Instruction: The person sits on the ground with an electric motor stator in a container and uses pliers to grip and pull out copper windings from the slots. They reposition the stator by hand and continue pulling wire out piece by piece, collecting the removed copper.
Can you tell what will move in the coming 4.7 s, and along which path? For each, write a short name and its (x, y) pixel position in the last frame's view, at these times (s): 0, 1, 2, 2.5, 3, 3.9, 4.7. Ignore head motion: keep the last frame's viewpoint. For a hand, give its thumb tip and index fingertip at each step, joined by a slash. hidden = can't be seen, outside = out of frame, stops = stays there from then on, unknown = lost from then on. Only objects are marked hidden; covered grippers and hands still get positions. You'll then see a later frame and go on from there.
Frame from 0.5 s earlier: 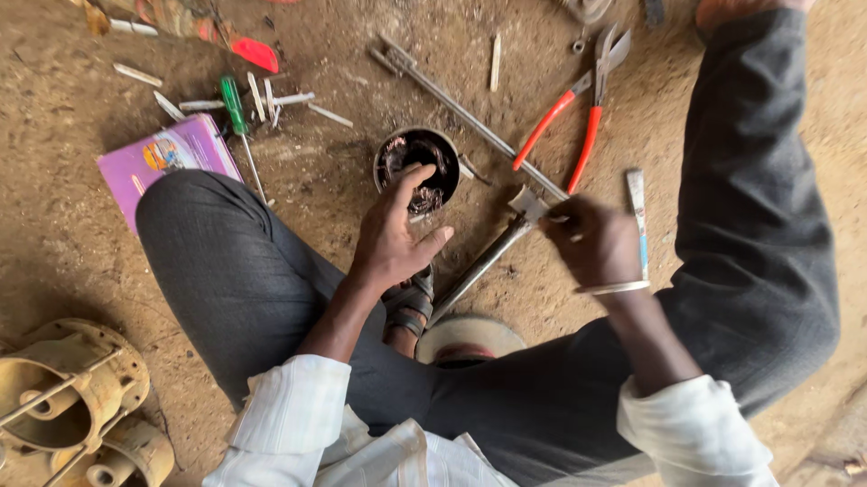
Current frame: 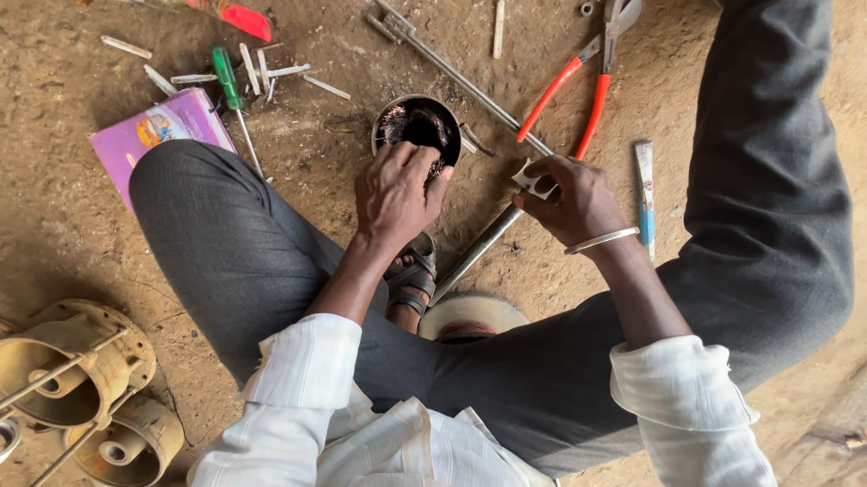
left hand: (448, 168)/(433, 151) (417, 178)/(400, 149) (439, 216)/(433, 177) (436, 168)/(430, 146) (439, 181)/(423, 168) (429, 181)/(428, 181) (424, 184)/(426, 181)
right hand: (516, 202)/(529, 177) (508, 216)/(514, 204) (480, 262)/(482, 227) (497, 220)/(497, 199) (457, 217)/(453, 148) (455, 203)/(453, 167) (448, 216)/(437, 178)

